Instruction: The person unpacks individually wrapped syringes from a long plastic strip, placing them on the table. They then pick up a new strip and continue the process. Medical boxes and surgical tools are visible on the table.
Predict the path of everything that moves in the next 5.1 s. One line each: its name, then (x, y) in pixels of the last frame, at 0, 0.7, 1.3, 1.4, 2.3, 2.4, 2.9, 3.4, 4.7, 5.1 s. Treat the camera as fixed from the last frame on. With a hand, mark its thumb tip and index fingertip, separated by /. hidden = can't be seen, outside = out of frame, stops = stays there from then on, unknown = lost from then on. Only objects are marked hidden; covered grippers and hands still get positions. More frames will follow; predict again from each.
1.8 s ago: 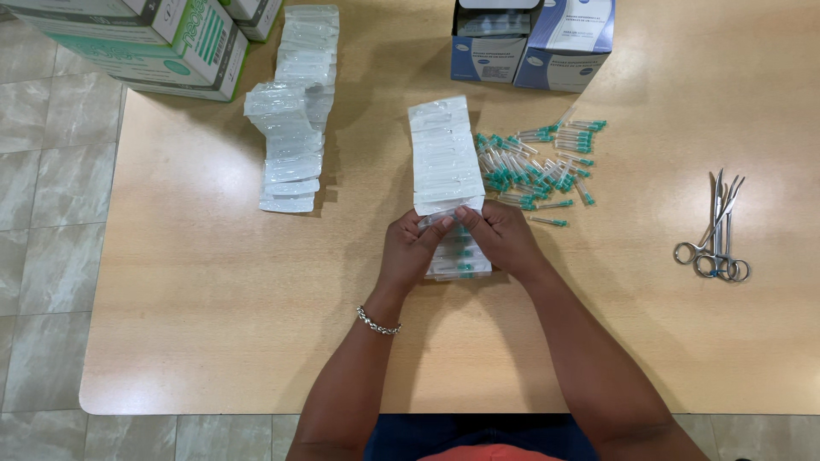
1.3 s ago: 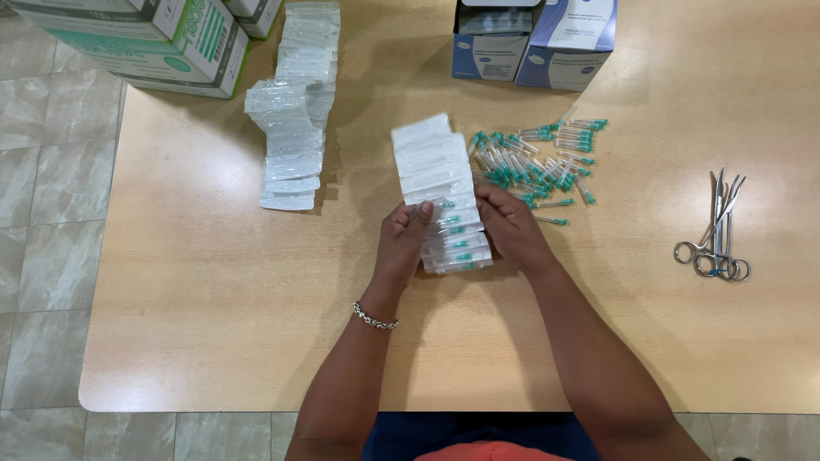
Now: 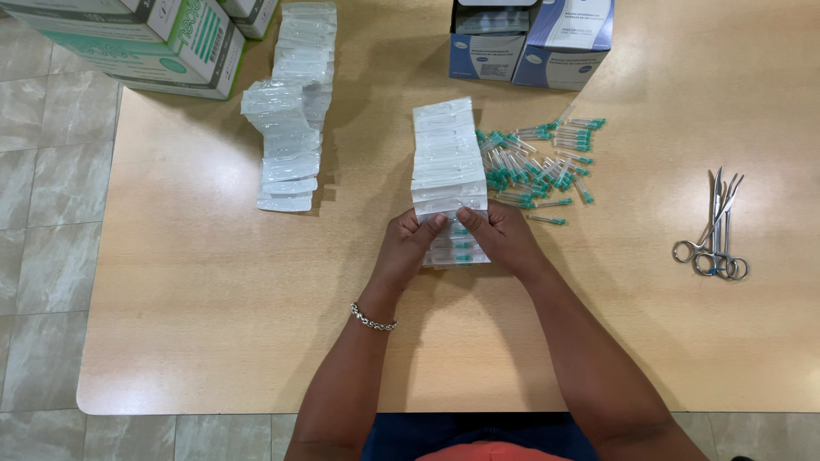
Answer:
long white needle blister strip: (450, 183) (446, 178) (425, 177) (423, 177) (449, 178) (451, 178) (436, 173) (418, 170) (440, 175) (443, 175)
capped needle with green hub: hidden (442, 206) (489, 176) (489, 176) hidden hidden hidden hidden hidden hidden
capped needle with green hub: hidden hidden hidden hidden hidden hidden (443, 210) (492, 175) hidden hidden
left hand: (448, 210)/(450, 220) (425, 206)/(435, 220) (400, 198)/(416, 215) (398, 199)/(416, 217) (444, 210)/(441, 220) (445, 210)/(443, 220) (419, 199)/(431, 213) (403, 196)/(419, 213) (434, 203)/(442, 212) (435, 204)/(441, 217)
right hand: (465, 208)/(470, 236) (494, 190)/(472, 209) (508, 177)/(513, 173) (498, 179)/(518, 169) (453, 207)/(473, 240) (453, 205)/(472, 237) (458, 209)/(455, 207) (504, 173)/(511, 166) (484, 194)/(471, 216) (469, 207)/(466, 204)

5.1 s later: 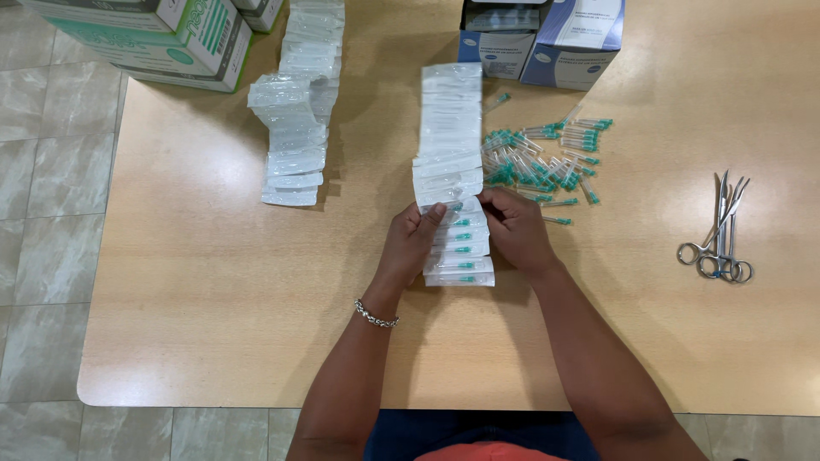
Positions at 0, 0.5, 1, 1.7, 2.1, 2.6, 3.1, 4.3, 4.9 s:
long white needle blister strip: (448, 173) (437, 165) (438, 163) (445, 155) (433, 152) (446, 159) (427, 154) (437, 154) (437, 154)
capped needle with green hub: (451, 207) (502, 173) hidden hidden hidden hidden hidden hidden hidden
capped needle with green hub: hidden hidden hidden hidden (440, 199) (454, 211) (508, 170) hidden hidden
left hand: (439, 202)/(445, 216) (420, 199)/(436, 216) (437, 192)/(445, 203) (450, 213)/(450, 223) (431, 198)/(436, 204) (447, 205)/(453, 225) (428, 205)/(440, 223) (447, 210)/(447, 220) (446, 206)/(453, 212)
right hand: (474, 206)/(470, 202) (525, 171)/(525, 168) (464, 204)/(459, 223) (463, 204)/(479, 233) (500, 187)/(473, 202) (468, 213)/(476, 205) (515, 174)/(536, 163) (464, 209)/(479, 232) (474, 205)/(478, 203)

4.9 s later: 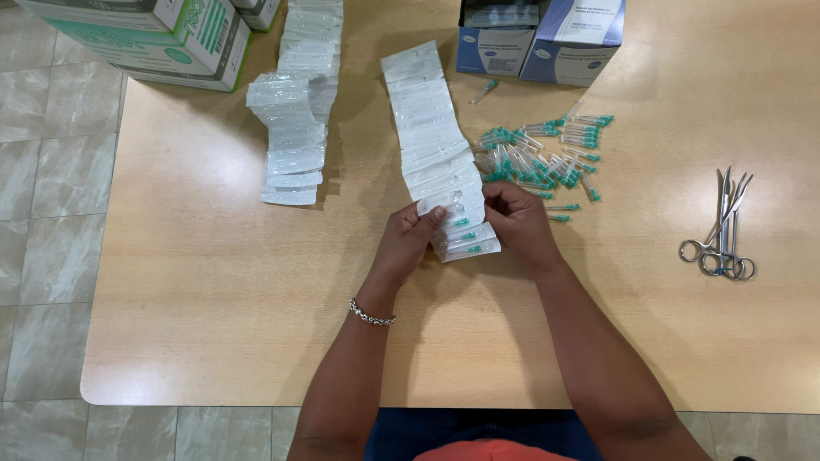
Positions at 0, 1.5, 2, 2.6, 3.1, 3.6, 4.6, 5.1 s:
long white needle blister strip: (436, 151) (443, 142) (434, 136) (427, 136) (423, 138) (425, 134) (416, 133) (414, 134)
capped needle with green hub: hidden hidden hidden (456, 218) (453, 215) (450, 212) (505, 172) hidden
left hand: (446, 203)/(453, 209) (446, 212)/(450, 218) (442, 203)/(453, 220) (427, 193)/(445, 210) (457, 218)/(459, 221) (459, 211)/(459, 219) (449, 206)/(446, 220) (454, 213)/(451, 227)
right hand: (473, 203)/(478, 201) (459, 206)/(483, 231) (471, 202)/(472, 201) (489, 191)/(491, 195) (467, 198)/(476, 233) (480, 195)/(479, 220) (523, 170)/(531, 165) (463, 200)/(472, 230)

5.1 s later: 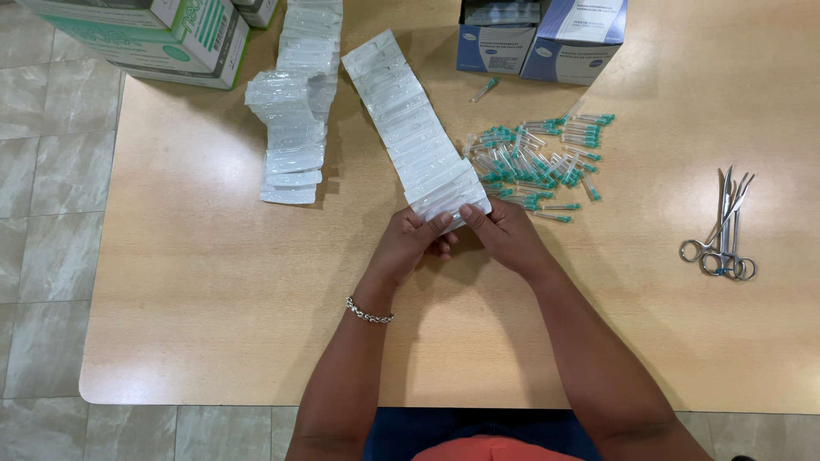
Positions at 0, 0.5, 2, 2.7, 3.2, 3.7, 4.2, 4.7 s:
long white needle blister strip: (414, 132) (411, 131) (406, 128) (430, 190) (424, 184) outside (312, 168) (284, 156)
empty white blister strips: (297, 99) (297, 99) (297, 99) (297, 99) (303, 142) (292, 185) (287, 132) (287, 132)
left hand: (455, 212)/(452, 226) (456, 219)/(451, 236) (432, 194)/(431, 212) (334, 230)/(342, 228) (319, 236)/(319, 222) (339, 238)/(312, 193) (317, 292)/(298, 278) (339, 270)/(317, 229)
right hand: (463, 198)/(472, 229) (456, 199)/(470, 227) (518, 171)/(523, 159) (437, 238)/(433, 195) (445, 237)/(439, 194) (313, 26)/outside (331, 214)/(330, 177) (370, 180)/(359, 160)

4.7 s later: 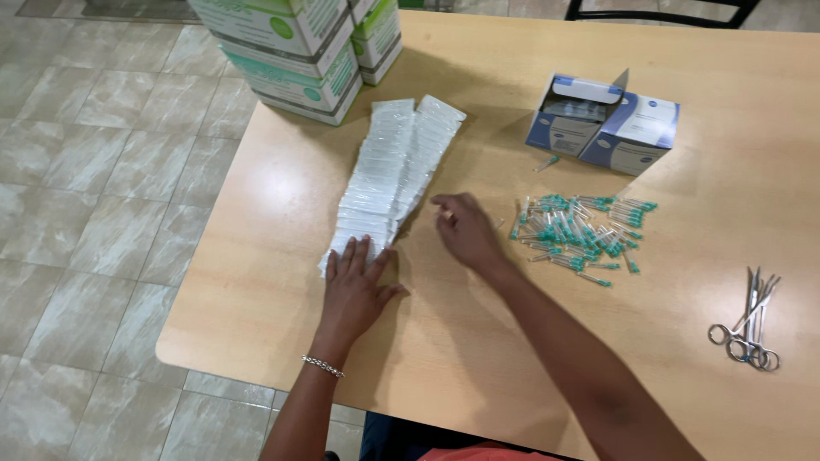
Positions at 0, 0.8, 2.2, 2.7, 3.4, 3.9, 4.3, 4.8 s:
long white needle blister strip: (374, 183) (355, 175) stops
long blister strip of green needles: hidden hidden hidden (553, 80) (509, 347) stops
left hand: (403, 286)/(390, 248) (389, 257)/(373, 227) (390, 257)/(375, 226) (414, 273)/(351, 209) (517, 295)/(514, 265) (519, 256)/(517, 261) stops
right hand: (441, 216)/(434, 198) (573, 126)/(574, 103) unknown

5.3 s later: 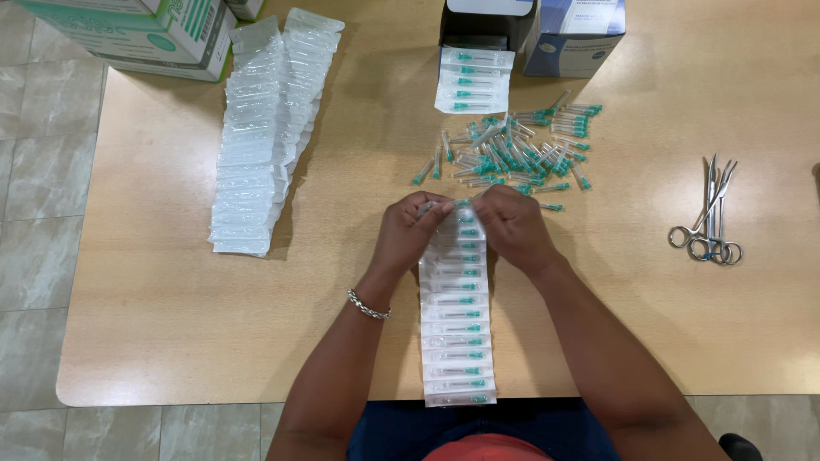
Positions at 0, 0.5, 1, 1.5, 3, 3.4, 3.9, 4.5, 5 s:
long blister strip of green needles: (455, 305) (455, 302) (454, 302) (458, 303) (473, 299) (462, 296) (453, 304) (454, 303) (459, 307)
capped needle with green hub: (452, 205) (452, 203) (521, 161) hidden hidden hidden hidden hidden hidden
capped needle with green hub: hidden hidden (455, 212) (459, 215) (470, 200) (461, 200) (493, 184) hidden hidden
left hand: (451, 203)/(453, 201) (446, 198)/(451, 200) (430, 194)/(434, 211) (459, 204)/(455, 215) (429, 197)/(437, 218) (435, 192)/(441, 210) (417, 187)/(425, 206) (420, 188)/(425, 212) (452, 200)/(451, 210)
right hand: (479, 194)/(483, 220) (473, 205)/(471, 196) (533, 167)/(534, 158) (474, 201)/(480, 229) (488, 201)/(493, 192) (481, 206)/(486, 197) (514, 186)/(513, 177) (496, 187)/(502, 170) (478, 197)/(479, 222)

